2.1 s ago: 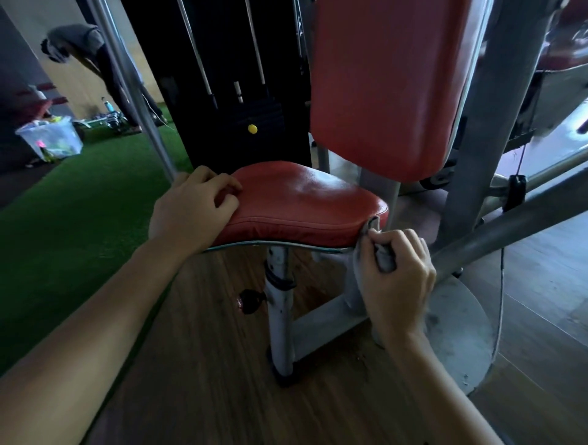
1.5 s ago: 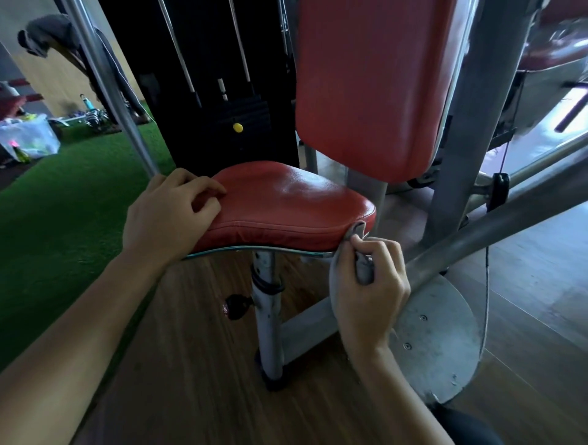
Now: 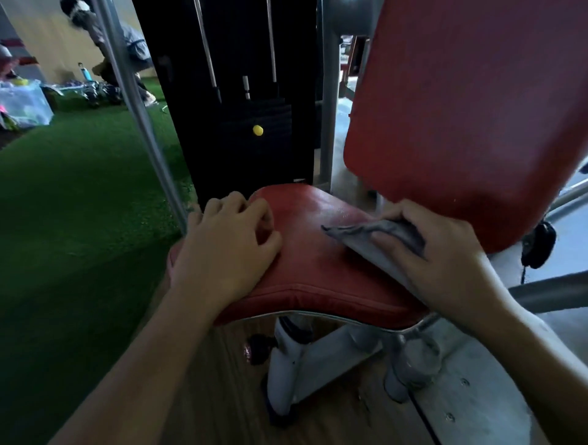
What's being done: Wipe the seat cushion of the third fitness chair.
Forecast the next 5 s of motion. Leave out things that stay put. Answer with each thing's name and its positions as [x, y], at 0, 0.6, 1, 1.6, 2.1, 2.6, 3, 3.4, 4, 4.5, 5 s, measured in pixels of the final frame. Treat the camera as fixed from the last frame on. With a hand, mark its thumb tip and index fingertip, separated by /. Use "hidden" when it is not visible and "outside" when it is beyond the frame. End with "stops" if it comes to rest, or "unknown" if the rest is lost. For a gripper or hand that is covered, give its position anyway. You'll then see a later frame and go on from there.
grey cleaning cloth: [379, 242] [336, 219] [322, 283] [332, 288] [352, 264] [374, 244] [396, 260] [391, 255] [385, 251] [367, 236] [349, 222]
left hand: [279, 226]/[266, 224] [237, 215]/[244, 215] [246, 235]/[246, 234] [269, 242]/[259, 240] [274, 248]/[272, 234] [273, 246]/[269, 232] [272, 244]/[270, 230] [269, 235]/[269, 223] [258, 229]/[261, 220] [248, 219]/[253, 213] [250, 220]/[254, 215]
right hand: [375, 232]/[372, 228] [355, 205]/[340, 200] [303, 274]/[327, 229] [326, 265]/[337, 235] [343, 273]/[355, 232] [373, 257]/[379, 225] [379, 247]/[405, 228] [374, 233]/[403, 231] [368, 236]/[399, 229] [353, 218]/[384, 214] [340, 206]/[364, 204]

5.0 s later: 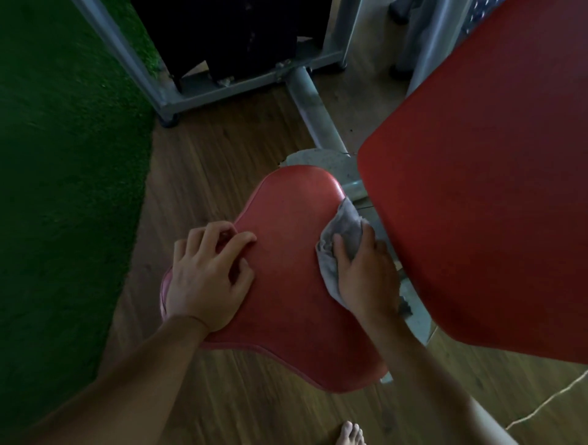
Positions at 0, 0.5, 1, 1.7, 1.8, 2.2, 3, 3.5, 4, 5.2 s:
grey cleaning cloth: [343, 246] [327, 215] [316, 188] [313, 198] [313, 209] [306, 250] [316, 259] [309, 289] [271, 300] [247, 368]
left hand: [244, 259]/[247, 238] [244, 257]/[246, 237] [246, 256]/[249, 236] [243, 257]/[247, 237] [242, 257]/[246, 236] [238, 262]/[247, 243] [247, 260]/[255, 247] [256, 277]/[273, 251] [236, 264]/[257, 264] [240, 370]/[265, 339]
right hand: [337, 235]/[364, 217] [322, 206]/[349, 184] [318, 172]/[335, 172] [307, 201]/[326, 175] [305, 218]/[321, 187] [297, 263]/[307, 233] [300, 266]/[314, 241] [299, 293]/[326, 273] [259, 293]/[301, 274] [360, 356]/[336, 323]

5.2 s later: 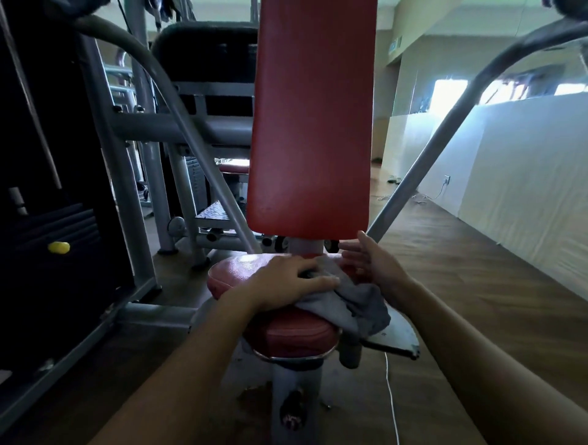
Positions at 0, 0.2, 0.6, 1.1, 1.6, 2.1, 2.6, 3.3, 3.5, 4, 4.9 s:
grey cleaning cloth: [347, 301] [310, 303] [319, 302] [269, 332] [225, 366] [278, 387] [314, 391] [315, 378] [307, 382] [298, 379] [219, 374]
left hand: [342, 280]/[329, 282] [309, 266]/[305, 277] [321, 278]/[304, 280] [298, 285]/[295, 268] [215, 324]/[197, 294] [259, 358]/[241, 320] [321, 370]/[309, 360] [321, 358]/[315, 350] [325, 365]/[325, 355] [291, 365]/[289, 357] [206, 342]/[199, 327]
right hand: [356, 233]/[336, 249] [345, 239]/[329, 256] [335, 238]/[316, 252] [313, 263]/[301, 265] [294, 278]/[287, 272] [287, 283]/[269, 286] [289, 280]/[270, 285] [287, 287]/[267, 281] [286, 287]/[265, 281] [273, 287]/[259, 283] [255, 295]/[262, 276]

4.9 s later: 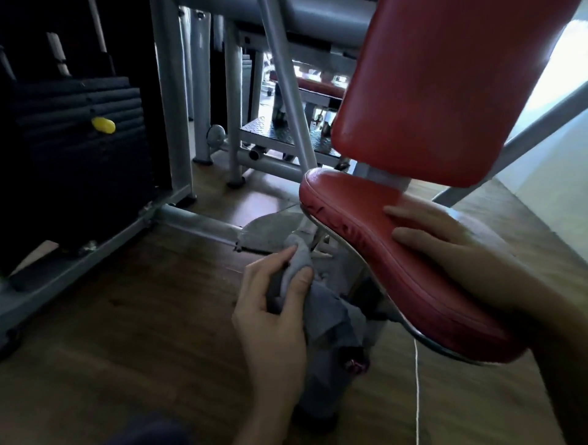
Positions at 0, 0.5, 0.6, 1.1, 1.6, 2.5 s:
grey cleaning cloth: [320, 312] [369, 293] [370, 299] [374, 331] [345, 280] [346, 290]
left hand: [304, 271]/[296, 251] [362, 259]/[356, 233] unknown

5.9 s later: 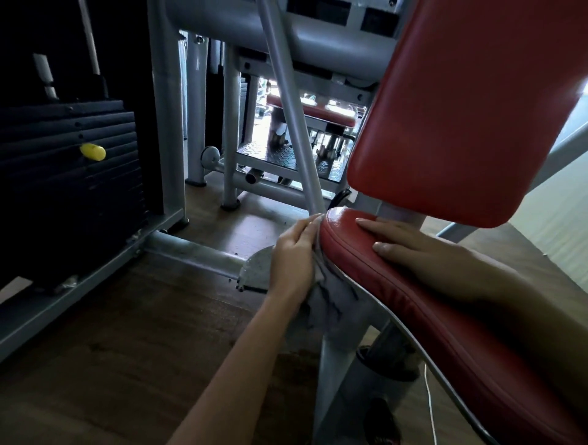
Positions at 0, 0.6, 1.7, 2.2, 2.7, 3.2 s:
grey cleaning cloth: [322, 294] [320, 269] [445, 274] [490, 289] [461, 292] [421, 260]
left hand: [316, 223]/[330, 217] [355, 162]/[359, 159] [392, 204]/[394, 212] [403, 229]/[397, 221] [414, 232]/[400, 229] [362, 232]/[357, 226]
right hand: [366, 241]/[349, 216] [429, 216]/[408, 213] [449, 216]/[432, 223] [484, 262]/[464, 250] [448, 253]/[451, 229] [423, 226]/[428, 229]

